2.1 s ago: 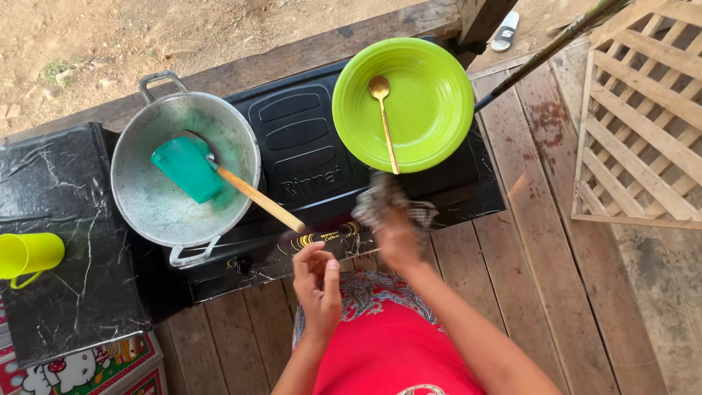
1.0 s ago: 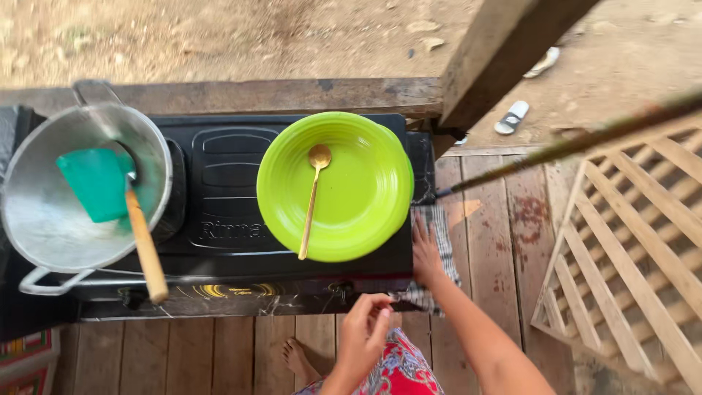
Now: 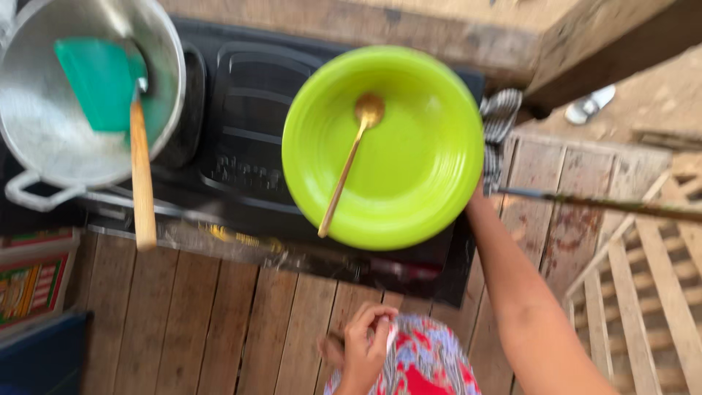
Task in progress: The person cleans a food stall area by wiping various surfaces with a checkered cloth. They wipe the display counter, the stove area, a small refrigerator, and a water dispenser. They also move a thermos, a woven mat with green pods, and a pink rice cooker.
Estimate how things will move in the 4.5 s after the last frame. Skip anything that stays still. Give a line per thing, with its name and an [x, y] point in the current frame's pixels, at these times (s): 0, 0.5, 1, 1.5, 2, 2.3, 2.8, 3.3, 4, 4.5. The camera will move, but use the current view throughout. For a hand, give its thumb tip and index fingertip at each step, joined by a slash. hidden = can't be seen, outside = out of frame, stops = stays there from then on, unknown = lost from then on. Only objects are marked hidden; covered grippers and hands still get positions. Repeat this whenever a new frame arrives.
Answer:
checkered cloth: [497, 132] [460, 254] [354, 298] [253, 275] [171, 266] [111, 371] outside outside outside outside
left hand: [385, 317]/[392, 312] [329, 383]/[335, 379] outside outside outside outside outside outside outside outside
right hand: [438, 165]/[442, 149] [407, 280]/[415, 266] [330, 309]/[336, 302] [239, 301]/[233, 287] [160, 286]/[154, 273] [122, 356]/[133, 348] outside outside outside outside

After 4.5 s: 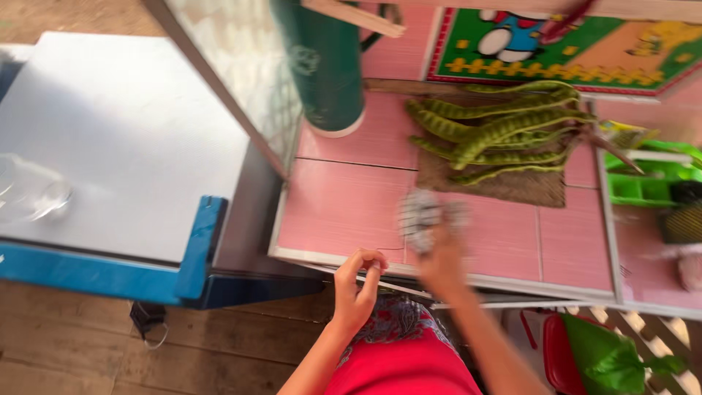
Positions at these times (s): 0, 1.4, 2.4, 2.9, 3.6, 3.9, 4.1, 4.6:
checkered cloth: [428, 218] [327, 230] [544, 227] [532, 250] [532, 250] [532, 250] [532, 250] [553, 242]
metal fork: [606, 266] [606, 266] [606, 266] [590, 246] outside hidden hidden hidden
left hand: [375, 263]/[380, 262] [300, 274]/[305, 272] [640, 235]/[649, 230] [625, 240]/[631, 223] [613, 239]/[615, 226] [613, 242]/[617, 228] [614, 242]/[620, 228] [602, 172]/[610, 159]
right hand: [413, 249]/[427, 226] [354, 256]/[334, 229] [578, 277]/[608, 255] [594, 255]/[598, 251] outside/[701, 249] outside outside [528, 265]/[553, 225]

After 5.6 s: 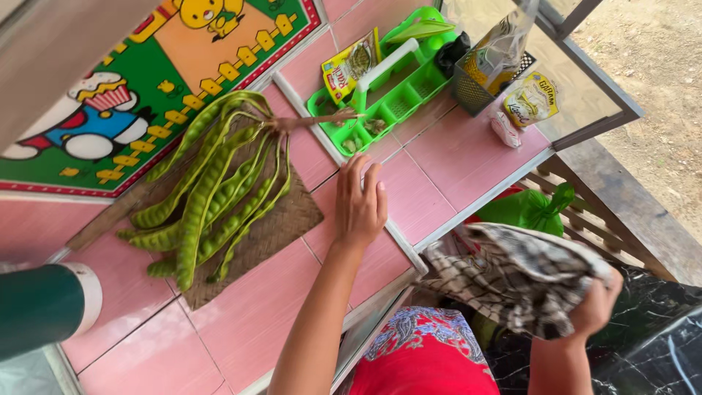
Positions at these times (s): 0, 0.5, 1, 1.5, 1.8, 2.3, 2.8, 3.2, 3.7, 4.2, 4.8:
checkered cloth: [516, 276] [425, 195] [439, 149] [473, 131] [490, 163] [481, 181] stops
small white and red packet: [506, 129] [506, 129] [506, 129] [506, 129] [506, 129] [512, 135] [404, 162] [359, 124] [368, 112] stops
yellow and white seasoning pouch: [531, 101] [531, 101] [531, 101] [531, 101] [531, 101] [531, 101] [531, 101] [531, 101] [531, 101] [538, 134] [409, 83]
right hand: [592, 257]/[577, 241] [440, 219]/[442, 200] [424, 175]/[431, 152] [452, 146]/[453, 122] [461, 192]/[469, 163] [516, 149]/[528, 143] [424, 154]/[426, 148] [369, 107]/[371, 107] [493, 123]/[505, 125] [547, 151]/[551, 147] [422, 100]/[437, 87]

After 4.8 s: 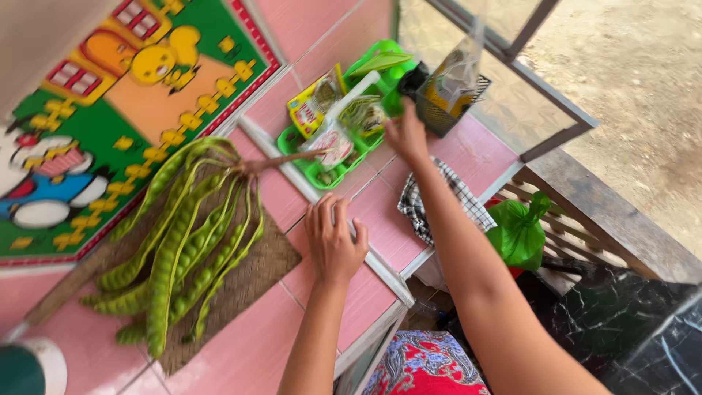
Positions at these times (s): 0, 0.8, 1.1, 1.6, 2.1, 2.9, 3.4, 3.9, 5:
checkered cloth: [442, 204] [493, 144] [510, 162] [485, 165] [443, 146] [503, 182] [477, 168] [459, 164] outside
left hand: [353, 217]/[344, 199] [354, 216]/[350, 198] [357, 217]/[352, 201] [359, 216]/[354, 203] [361, 216]/[358, 201] [357, 216]/[355, 204] [357, 215]/[355, 202] [360, 213]/[354, 195] [400, 251]/[401, 232]
right hand: [386, 123]/[398, 110] [454, 147]/[465, 120] [478, 166]/[495, 148] [500, 136]/[512, 144] [427, 145]/[450, 137] [502, 167]/[517, 162] [476, 184]/[480, 168] [442, 176]/[452, 155] outside

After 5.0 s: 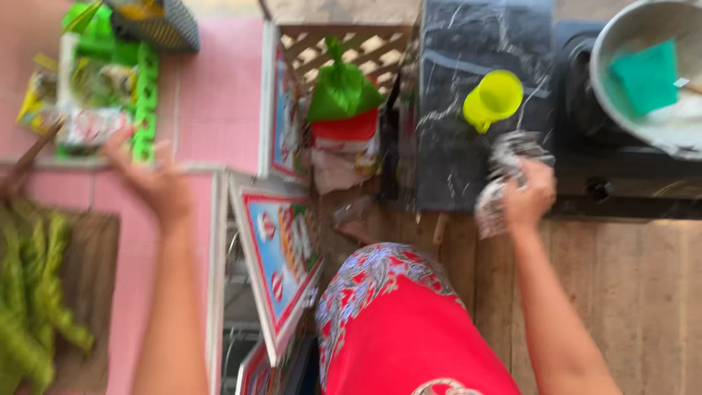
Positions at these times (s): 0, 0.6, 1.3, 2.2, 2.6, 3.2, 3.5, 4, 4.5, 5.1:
checkered cloth: [511, 178] [491, 188] [531, 116] [578, 185] [555, 183] [694, 185] outside outside outside outside
left hand: [162, 149]/[140, 132] [375, 252]/[367, 232] [534, 168]/[538, 149] [548, 135]/[550, 111] [554, 135]/[554, 111] [577, 157]/[583, 138] outside outside outside outside
right hand: [491, 178]/[489, 164] [493, 198]/[489, 186] [525, 127]/[522, 109] [576, 200]/[569, 190] [562, 187]/[562, 177] [685, 192]/[693, 170] outside outside outside outside

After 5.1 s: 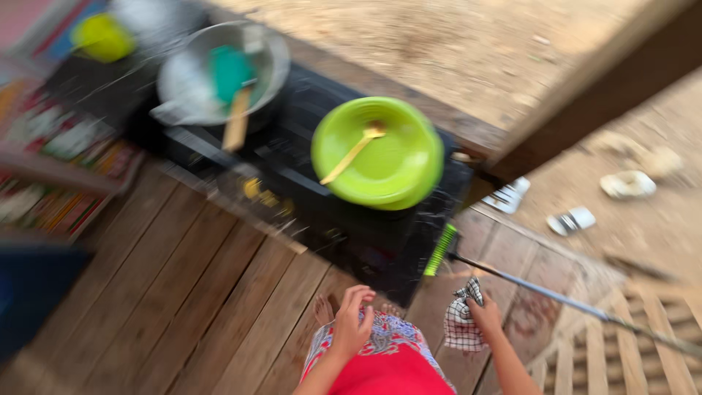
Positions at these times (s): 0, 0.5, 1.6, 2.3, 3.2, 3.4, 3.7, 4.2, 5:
checkered cloth: [465, 318] [289, 330] outside outside outside outside outside outside outside
left hand: [369, 307]/[372, 295] [246, 333]/[259, 321] outside outside outside outside outside outside outside
right hand: [465, 298]/[471, 292] [281, 293]/[268, 319] outside outside outside outside outside outside outside

